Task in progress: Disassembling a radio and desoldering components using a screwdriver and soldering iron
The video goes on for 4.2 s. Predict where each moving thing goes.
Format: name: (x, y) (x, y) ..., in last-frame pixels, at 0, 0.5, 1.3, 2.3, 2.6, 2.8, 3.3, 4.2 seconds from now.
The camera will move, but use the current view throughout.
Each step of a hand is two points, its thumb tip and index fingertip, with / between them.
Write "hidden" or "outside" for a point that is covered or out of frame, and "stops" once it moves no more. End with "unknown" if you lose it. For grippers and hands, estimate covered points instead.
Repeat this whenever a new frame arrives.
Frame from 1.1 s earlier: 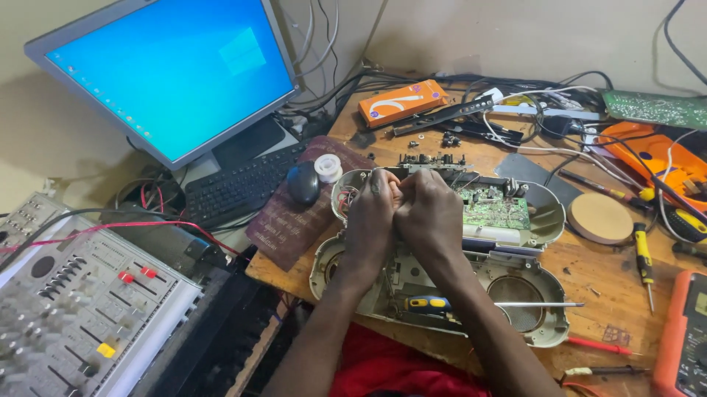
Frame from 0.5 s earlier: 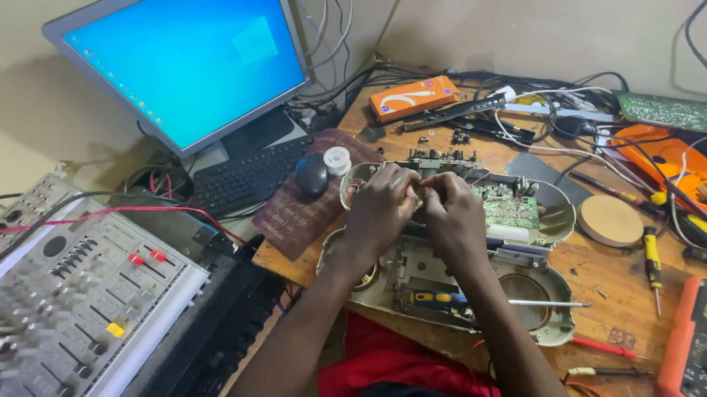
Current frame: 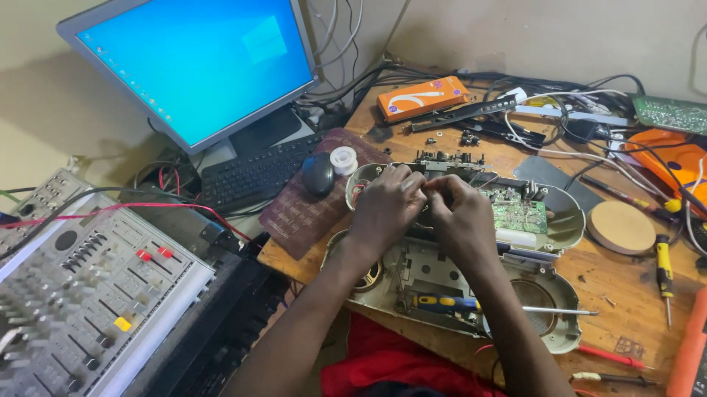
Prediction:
thin radio wires: (424, 186) (423, 189) (422, 187) (459, 201) (445, 203) (446, 202) (442, 194) (442, 190)
left hand: (415, 191)/(417, 191) (418, 191)/(411, 195) (406, 186)/(416, 175) (448, 204)/(455, 198) (443, 207)/(447, 185) (443, 210)/(446, 190) (434, 201)/(439, 196) (426, 198)/(433, 197)
right hand: (428, 197)/(421, 190) (422, 203)/(415, 194) (424, 199)/(419, 192) (465, 211)/(461, 201) (451, 214)/(446, 202) (451, 211)/(446, 204) (447, 199)/(447, 194) (463, 188)/(453, 187)

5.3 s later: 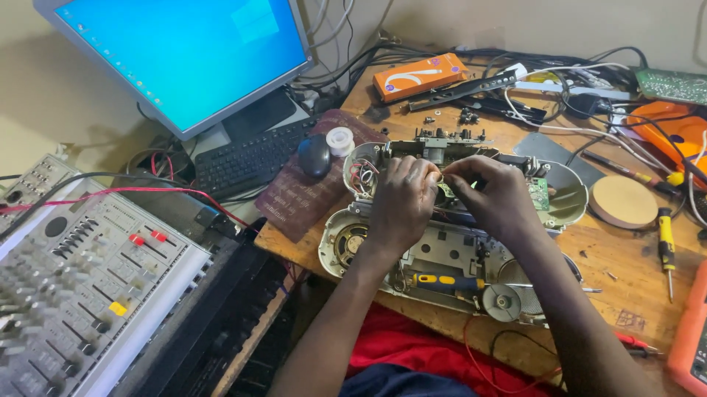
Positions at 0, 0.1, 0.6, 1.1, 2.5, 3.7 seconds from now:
thin radio wires: (441, 178) (441, 177) (442, 176) (448, 177) (446, 179) (460, 192)
left hand: (434, 177)/(435, 179) (435, 177)/(436, 179) (441, 178)/(437, 179) (441, 181)/(441, 180) (441, 182)/(439, 187) (446, 194)/(460, 192)
right hand: (449, 181)/(444, 172) (450, 182)/(445, 174) (450, 184)/(448, 174) (458, 183)/(455, 172) (454, 185)/(453, 182) outside

